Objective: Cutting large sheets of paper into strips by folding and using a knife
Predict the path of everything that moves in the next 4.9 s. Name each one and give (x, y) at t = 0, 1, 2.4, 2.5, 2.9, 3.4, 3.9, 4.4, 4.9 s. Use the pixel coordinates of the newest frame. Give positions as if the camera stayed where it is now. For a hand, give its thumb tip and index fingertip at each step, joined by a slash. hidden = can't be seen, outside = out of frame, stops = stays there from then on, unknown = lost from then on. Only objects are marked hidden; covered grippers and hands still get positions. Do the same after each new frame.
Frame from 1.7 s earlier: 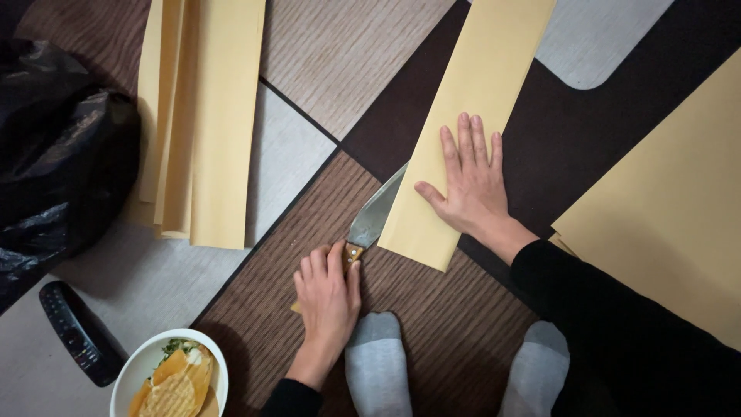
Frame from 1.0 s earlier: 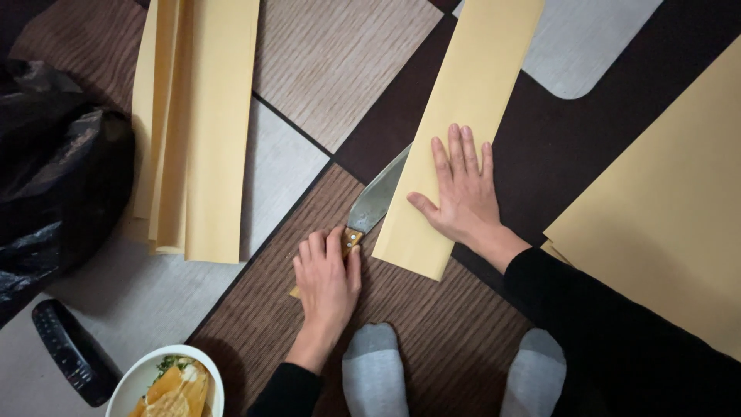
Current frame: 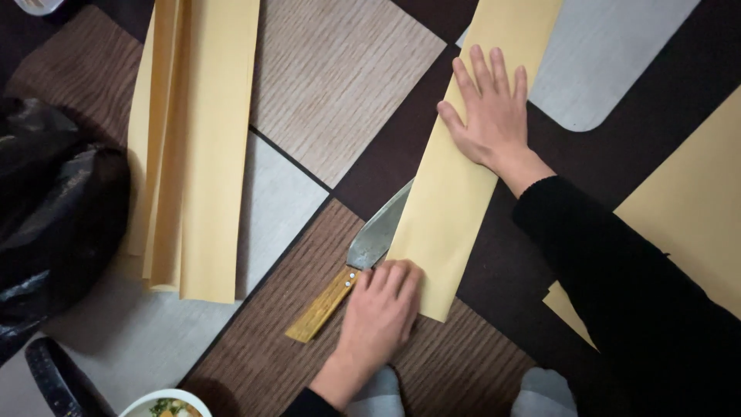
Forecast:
knife with wooden handle: (370, 241) (372, 242) (389, 191) (390, 189) (387, 200) (390, 182) (398, 159) (405, 138) (409, 120)
left hand: (416, 296)/(412, 267) (360, 290)/(340, 270) (373, 231)/(356, 212) (373, 230)/(356, 209) (370, 243)/(354, 221) (375, 226)/(356, 206) (381, 203)/(364, 181) (385, 181)/(370, 159) (389, 161)/(373, 139)
right hand: (443, 106)/(461, 60) (452, 97)/(469, 52) (461, 94)/(483, 49) (461, 93)/(483, 48) (459, 92)/(482, 46) (459, 92)/(483, 45) (460, 92)/(490, 44) (456, 96)/(491, 42) (454, 96)/(491, 42)

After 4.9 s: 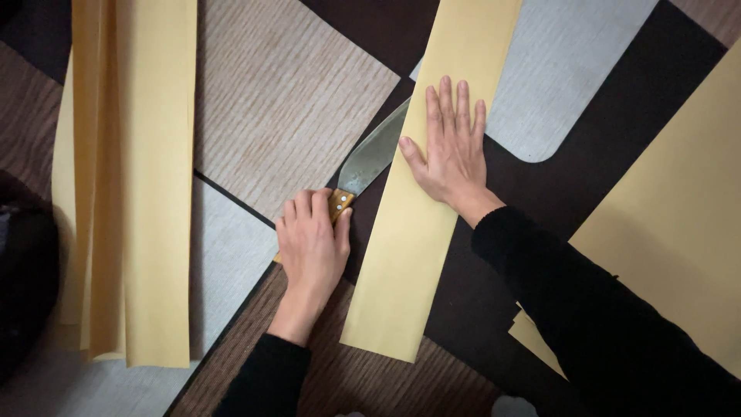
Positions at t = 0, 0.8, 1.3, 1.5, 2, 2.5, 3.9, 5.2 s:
knife with wooden handle: (362, 168) (364, 162) (368, 138) (371, 128) (378, 100) (384, 73) (395, 27) outside
left hand: (346, 211)/(328, 191) (351, 209)/(331, 192) (356, 185)/(336, 170) (361, 180)/(338, 159) (364, 152)/(343, 135) (368, 130)/(347, 109) (377, 89)/(357, 66) (390, 48)/(369, 24)
right hand: (405, 140)/(435, 87) (400, 137)/(429, 85) (399, 136)/(429, 83) (399, 136)/(429, 82) (398, 133)/(430, 80) (397, 130)/(430, 78) (394, 129)/(426, 73) (390, 128)/(422, 69)

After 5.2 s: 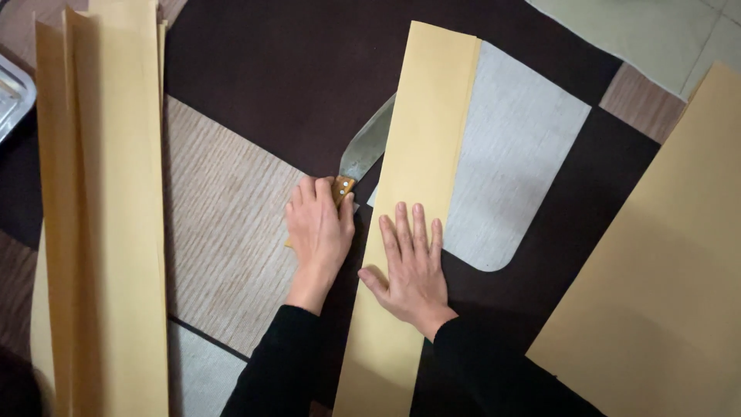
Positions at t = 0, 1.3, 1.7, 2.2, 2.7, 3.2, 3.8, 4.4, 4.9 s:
knife with wooden handle: (362, 155) (369, 97) (369, 84) (360, 84) (315, 207) (277, 314) stops
folded yellow paper strip: (404, 248) (404, 248) (404, 248) (404, 248) (404, 248) (413, 239) (383, 256) (381, 250) (384, 296)
left hand: (353, 200)/(332, 185) (360, 142)/(340, 129) (361, 127)/(340, 116) (355, 129)/(332, 116) (311, 248)/(283, 240) outside/(305, 407) outside outside/(338, 398) outside
right hand: (360, 272)/(383, 217) (355, 271)/(381, 215) (354, 271)/(380, 215) (355, 272)/(383, 216) (398, 252)/(411, 230) (452, 285)/(464, 269) (411, 413)/(431, 378) (400, 415)/(424, 377) (419, 355)/(421, 340)

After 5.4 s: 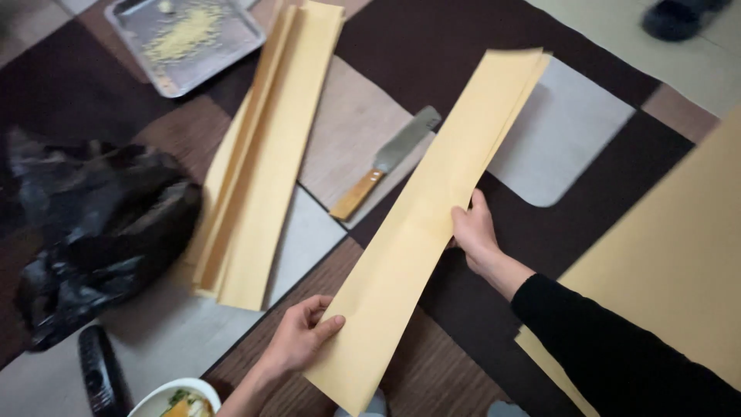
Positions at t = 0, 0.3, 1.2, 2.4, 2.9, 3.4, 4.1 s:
folded yellow paper strip: (423, 214) (340, 182) (284, 157) (290, 206) stops
large yellow paper sheet: (683, 266) (683, 266) (683, 266) (683, 266) (683, 266) outside outside
left hand: (340, 323)/(343, 310) (274, 331)/(268, 314) (233, 254)/(215, 237) (561, 271)/(548, 245) (604, 284)/(580, 242) (616, 295)/(588, 259) (594, 265)/(573, 267)
right hand: (457, 213)/(454, 195) (371, 173)/(369, 150) (333, 231)/(341, 215) (679, 348)/(675, 345) (698, 379)/(707, 371) (681, 405)/(719, 397) (686, 399)/(723, 390)

